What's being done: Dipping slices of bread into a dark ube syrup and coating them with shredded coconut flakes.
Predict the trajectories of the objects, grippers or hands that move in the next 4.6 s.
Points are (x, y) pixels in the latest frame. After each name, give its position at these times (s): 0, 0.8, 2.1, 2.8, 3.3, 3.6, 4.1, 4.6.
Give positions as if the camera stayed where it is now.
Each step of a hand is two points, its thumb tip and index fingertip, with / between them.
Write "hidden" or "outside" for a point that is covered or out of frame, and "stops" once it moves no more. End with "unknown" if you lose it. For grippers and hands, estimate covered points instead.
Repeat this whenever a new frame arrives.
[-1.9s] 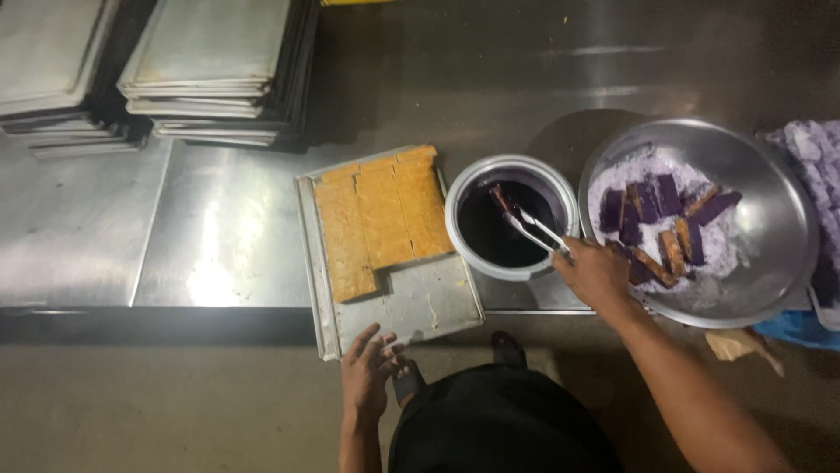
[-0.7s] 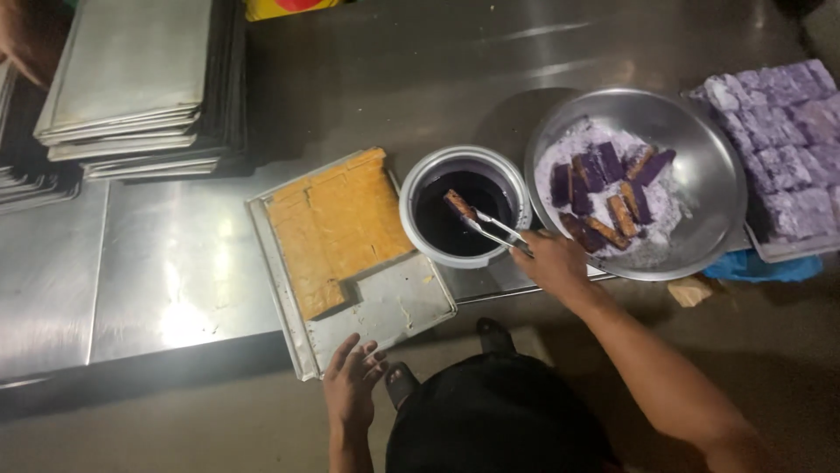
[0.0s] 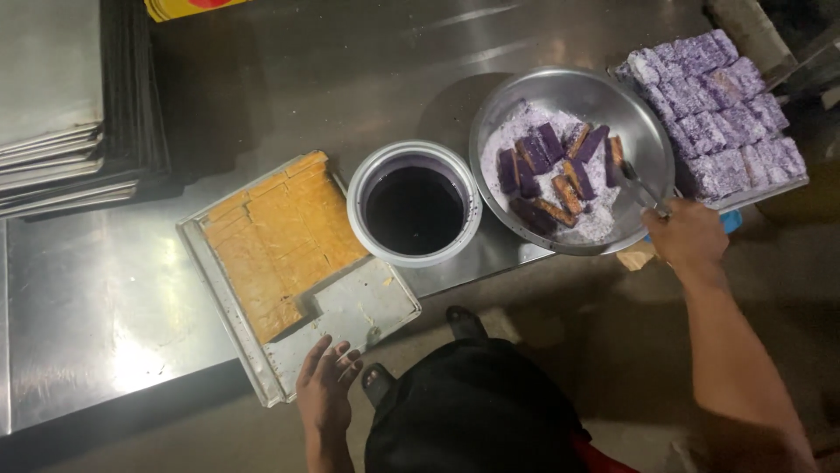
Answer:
metal tongs: (643, 192) (368, 258) (318, 279) (310, 286) (325, 273) (394, 215) (438, 210) (434, 216)
bread slice: (613, 160) (589, 189) stops
bread slice: (316, 280) (316, 280) (316, 280) (308, 281) (294, 279) (346, 206) (419, 205) (416, 209)
left hand: (327, 352)/(329, 337) (305, 374)/(303, 358) (284, 422)/(284, 408) (281, 412)/(282, 397) (288, 401)/(289, 387) (293, 396)/(293, 381) (299, 386)/(299, 372) (303, 388)/(303, 373)
right hand: (641, 212)/(658, 203) (399, 270)/(394, 245) (343, 263)/(344, 256) (337, 272)/(342, 264) (353, 281)/(357, 264) (423, 231)/(424, 208) (459, 224)/(469, 225) (464, 224)/(468, 224)

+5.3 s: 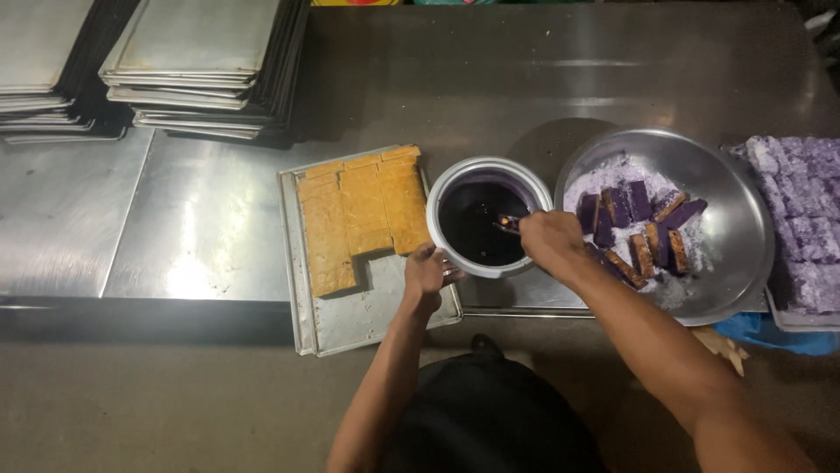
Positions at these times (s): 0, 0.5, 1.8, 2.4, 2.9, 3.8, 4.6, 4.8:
metal tongs: (511, 225) (515, 224) (540, 231) (541, 231) (562, 229) (634, 215) (378, 229) (390, 240)
bread slice: (496, 215) (503, 214) (508, 202) (508, 204) (532, 200) (591, 194) stops
left hand: (441, 247)/(450, 244) (445, 247)/(451, 242) (446, 248)/(454, 241) (444, 248)/(452, 241) (448, 249)/(456, 241) (446, 253)/(453, 248) (380, 340)/(388, 337) (414, 344)/(421, 342)
right hand: (532, 237)/(535, 239) (537, 238)/(546, 237) (544, 252)/(551, 238) (548, 256)/(558, 242) (579, 258)/(582, 249) (624, 248)/(644, 241) (382, 250)/(419, 217) (456, 288)/(468, 268)

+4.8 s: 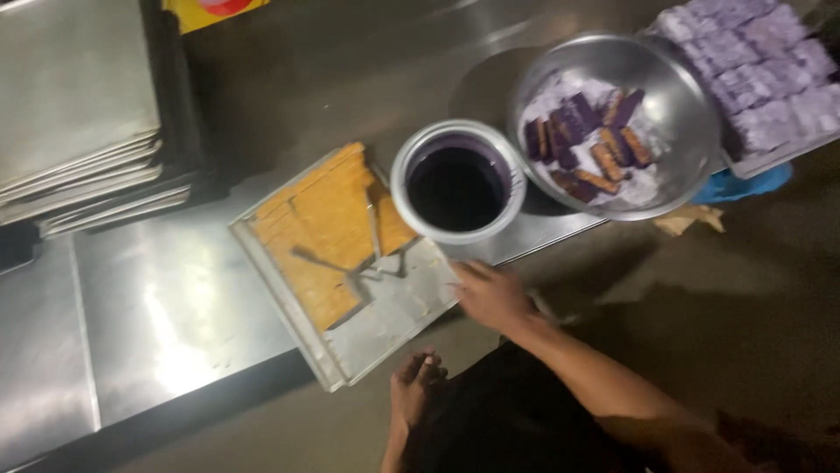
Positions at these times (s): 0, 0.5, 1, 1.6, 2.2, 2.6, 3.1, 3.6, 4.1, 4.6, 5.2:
large steel mixing bowl: (616, 126) (616, 126) (654, 127) (622, 98) (610, 99) (622, 95) (639, 151) (627, 150) stops
left hand: (431, 355)/(435, 349) (458, 254)/(457, 248) (503, 259)/(507, 265) (518, 316)/(516, 313) (545, 298)/(542, 296) (566, 273)/(564, 271) (564, 265)/(562, 265) (586, 211)/(577, 208) (577, 206)/(568, 206) (569, 211)/(562, 211) (556, 193)/(533, 192)
right hand: (450, 288)/(453, 264) (626, 252)/(631, 231) (646, 236)/(643, 222) (616, 214)/(609, 208) (629, 213)/(622, 215) (620, 204)/(613, 195) (644, 259)/(636, 250) (627, 156)/(634, 144) (595, 169)/(602, 179) (590, 187)/(600, 188) (591, 133)/(596, 119)

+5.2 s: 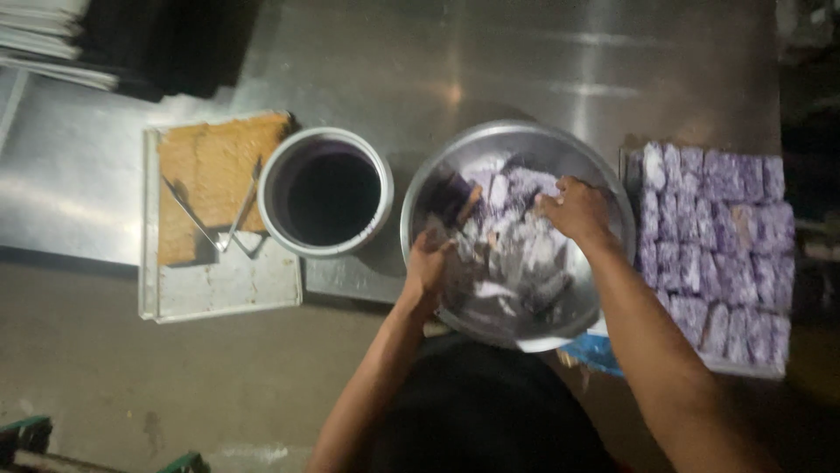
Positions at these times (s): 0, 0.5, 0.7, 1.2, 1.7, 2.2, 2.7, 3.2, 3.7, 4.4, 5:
left hand: (452, 243)/(441, 230) (444, 221)/(443, 220) (443, 226)/(433, 227) (449, 233)/(451, 245) (432, 222)/(439, 243) (436, 196)/(433, 202) (442, 217)/(428, 218) (456, 242)/(458, 244) (458, 247)/(456, 249) (457, 248)/(451, 247) (455, 248)/(448, 244)
right hand: (538, 198)/(559, 184) (497, 149)/(501, 155) (501, 166)/(514, 170) (478, 201)/(489, 206) (484, 204)/(485, 203) (454, 180)/(464, 197) (528, 191)/(535, 179) (510, 287)/(509, 252) (519, 284)/(510, 266) (502, 207)/(511, 193) (483, 226)/(493, 202)

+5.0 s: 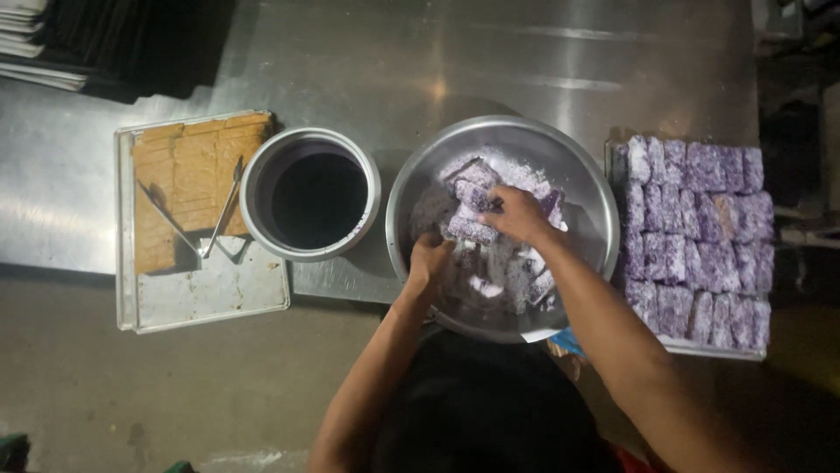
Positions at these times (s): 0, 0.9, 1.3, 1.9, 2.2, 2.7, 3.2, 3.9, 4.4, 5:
coconut-coated purple bread slice: hidden (541, 193) (727, 296) (762, 314) (782, 314) (784, 321) (772, 325) (779, 331) stops
left hand: (451, 242)/(444, 237) (450, 251)/(448, 234) (449, 245)/(448, 233) (476, 258)/(470, 249) (488, 262)/(480, 252) (495, 264)/(489, 255) (498, 265)/(488, 255) (488, 265)/(479, 253) (470, 275)/(460, 259) (467, 269)/(464, 255)
right hand: (479, 219)/(489, 195) (522, 208)/(528, 206) (708, 291)/(720, 285) (747, 315)/(753, 306) (745, 325)/(772, 311) (770, 329)/(781, 318) (745, 353)/(771, 329) (756, 363)/(774, 340) (611, 269)/(617, 241) (534, 249)/(555, 258)

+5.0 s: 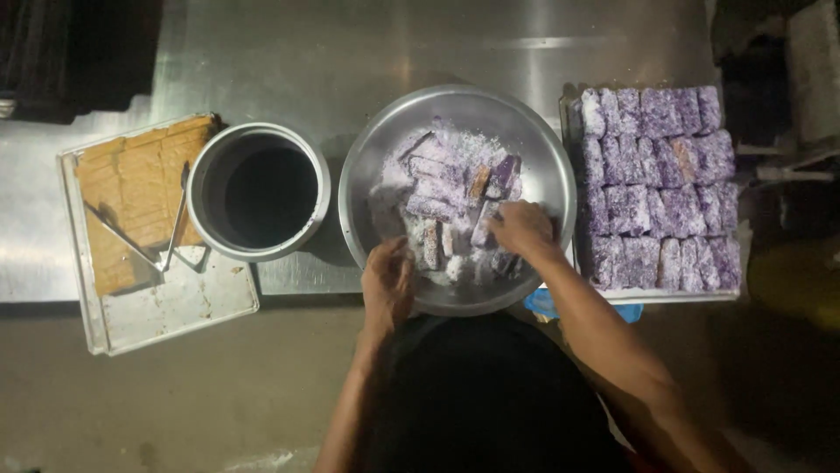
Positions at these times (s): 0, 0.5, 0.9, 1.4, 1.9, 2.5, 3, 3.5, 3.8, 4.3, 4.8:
coconut-coated purple bread slice: (484, 223) (479, 213) (578, 218) (724, 255) (708, 265) (720, 263) (733, 261) stops
dark purple bread slice: (503, 177) (503, 177) (503, 177) (503, 177) (503, 177) (503, 177) (486, 189) (496, 220) (480, 231) (478, 237) (478, 244)
left hand: (410, 256)/(405, 242) (402, 257)/(400, 244) (424, 251)/(421, 239) (491, 249)/(482, 235) (521, 257)/(508, 245) (452, 258)/(443, 244) (420, 266)/(414, 251) (419, 262)/(412, 249) (419, 263)/(414, 252) (423, 261)/(416, 249) (429, 264)/(427, 251)
right hand: (482, 225)/(504, 230) (470, 224)/(491, 196) (561, 236)/(591, 210) (715, 266)/(735, 252) (710, 271)/(713, 258) (679, 219)/(679, 203) (499, 201)/(483, 184) (476, 274)/(469, 263) (483, 243)/(483, 240) (491, 246)/(483, 231) (492, 247)/(472, 236)

